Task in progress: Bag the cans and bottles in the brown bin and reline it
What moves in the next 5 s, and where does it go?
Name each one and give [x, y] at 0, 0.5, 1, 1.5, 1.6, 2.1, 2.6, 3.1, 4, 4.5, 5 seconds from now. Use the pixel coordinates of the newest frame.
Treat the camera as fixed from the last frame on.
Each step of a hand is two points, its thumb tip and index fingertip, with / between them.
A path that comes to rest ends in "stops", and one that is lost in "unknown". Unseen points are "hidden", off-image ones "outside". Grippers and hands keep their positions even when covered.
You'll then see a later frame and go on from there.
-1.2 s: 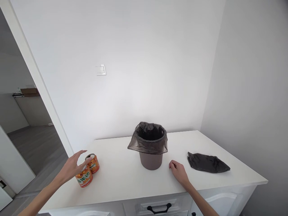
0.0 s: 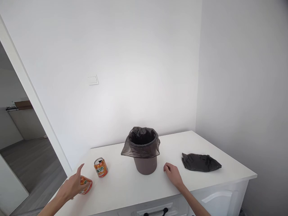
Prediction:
orange soda can: [85, 185] [123, 132] [142, 144] [142, 144] [142, 144] [142, 144] [142, 144] [142, 144] [142, 144] hidden hidden
orange soda can: [101, 167] [101, 167] [101, 167] [101, 167] [101, 167] [99, 171] [101, 170] [102, 170] [102, 149] [143, 151] [140, 166]
left hand: [89, 176]/[82, 164] [127, 133]/[122, 127] [139, 142]/[139, 140] [138, 157]/[137, 150] [128, 157]/[125, 147] [103, 165]/[103, 161] [107, 164]/[104, 163] [107, 165]/[105, 161] [105, 145]/[98, 140] [144, 141]/[142, 133] [145, 155]/[143, 155]

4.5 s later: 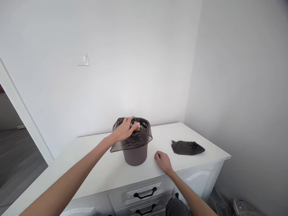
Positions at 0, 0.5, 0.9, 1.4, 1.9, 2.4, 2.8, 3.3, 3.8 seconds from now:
orange soda can: [138, 127] [135, 137] [135, 137] [135, 137] hidden hidden hidden hidden hidden
translucent black bin bag: [134, 136] [134, 136] [134, 136] [130, 130] [133, 124] [137, 135] [132, 139] [132, 131] [135, 132]
left hand: [137, 124]/[135, 117] [138, 137]/[135, 138] [117, 131]/[114, 127] [112, 125]/[110, 124] [89, 123]/[88, 118] [85, 140]/[86, 133] [109, 153]/[110, 143] [105, 110]/[106, 116] [142, 120]/[136, 121]
right hand: [158, 156]/[156, 160] [157, 157]/[156, 160] [154, 134]/[151, 139] [152, 116]/[151, 108] [168, 114]/[171, 108] [183, 136]/[185, 133] [157, 150]/[155, 141] [155, 104]/[154, 108] [134, 91]/[133, 102]

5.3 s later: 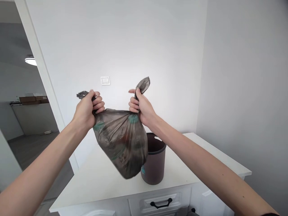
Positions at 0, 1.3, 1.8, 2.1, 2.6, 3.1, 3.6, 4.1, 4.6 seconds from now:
translucent black bin bag: [122, 139] [120, 180] [114, 185] [118, 182] [126, 175] [127, 180] [128, 181] [124, 182] [125, 185]
left hand: [96, 90]/[96, 97] [121, 143]/[121, 149] [121, 150]/[119, 157] [119, 159]/[105, 144] [119, 156]/[117, 160] [124, 150]/[126, 157] [120, 146]/[126, 151] [116, 140]/[120, 144] [111, 149]/[110, 154]
right hand: [136, 86]/[131, 93] [107, 168]/[108, 156] [105, 159]/[107, 158] [117, 139]/[109, 151] [116, 138]/[117, 152] [127, 152]/[127, 153] [134, 151]/[129, 145] [129, 155]/[117, 142] [149, 184]/[133, 166]

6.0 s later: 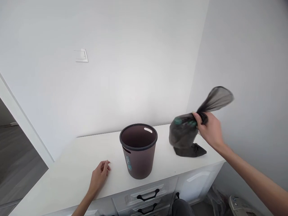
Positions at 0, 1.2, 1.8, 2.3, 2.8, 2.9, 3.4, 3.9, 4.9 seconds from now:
translucent black bin bag: [184, 130] [175, 135] stops
translucent black bin bag: [191, 151] [191, 151] [191, 151] [192, 149] [191, 153] [191, 155] [177, 177] outside outside
left hand: [110, 162]/[111, 166] [112, 162]/[112, 168] [112, 163]/[111, 167] [112, 162]/[112, 167] [112, 163]/[112, 167] [112, 163]/[112, 167] [115, 174]/[114, 178] [160, 213]/[159, 209] [125, 200]/[125, 210]
right hand: [194, 114]/[198, 121] [162, 157]/[163, 150] [167, 156]/[168, 149] [175, 154]/[179, 148] [175, 160]/[178, 154] [174, 163]/[178, 156] [173, 188]/[168, 178] [184, 198]/[174, 191] [173, 200]/[161, 188]

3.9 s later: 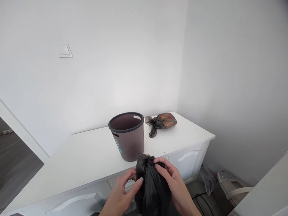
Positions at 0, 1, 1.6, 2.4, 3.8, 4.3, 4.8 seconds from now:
translucent black bin bag: [153, 185] [125, 182] [103, 213] [144, 188] [130, 162] hidden [94, 131]
left hand: [139, 178]/[140, 178] [107, 171]/[110, 181] [88, 189]/[94, 196] [144, 181]/[150, 164] [83, 164]/[79, 159] [51, 178]/[33, 200] [79, 134]/[65, 152]
right hand: [158, 163]/[152, 162] [149, 167]/[143, 162] [138, 173]/[133, 171] [154, 149]/[151, 152] [206, 133]/[198, 130] [108, 211]/[63, 205] [124, 117]/[127, 122]

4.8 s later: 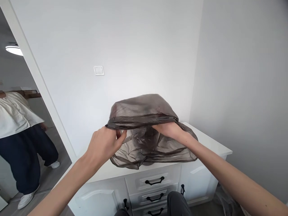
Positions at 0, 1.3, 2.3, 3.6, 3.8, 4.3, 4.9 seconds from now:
translucent black bin bag: [179, 132] [179, 132] [179, 132] [179, 132] [179, 132] [179, 132] [169, 128]
translucent black bin bag: [148, 129] [151, 132] [144, 139] [155, 145] [181, 147] [203, 128] [207, 134]
brown plastic bin: [155, 128] [155, 128] [155, 128] [154, 149] [178, 150] [196, 141] [201, 142]
left hand: [126, 131]/[117, 142] [142, 120]/[140, 121] unknown
right hand: [152, 123]/[154, 126] [155, 119]/[151, 115] [161, 143]/[155, 139] [162, 143]/[161, 143] [186, 143]/[183, 142] [190, 134]/[185, 130] [168, 141]/[167, 138]

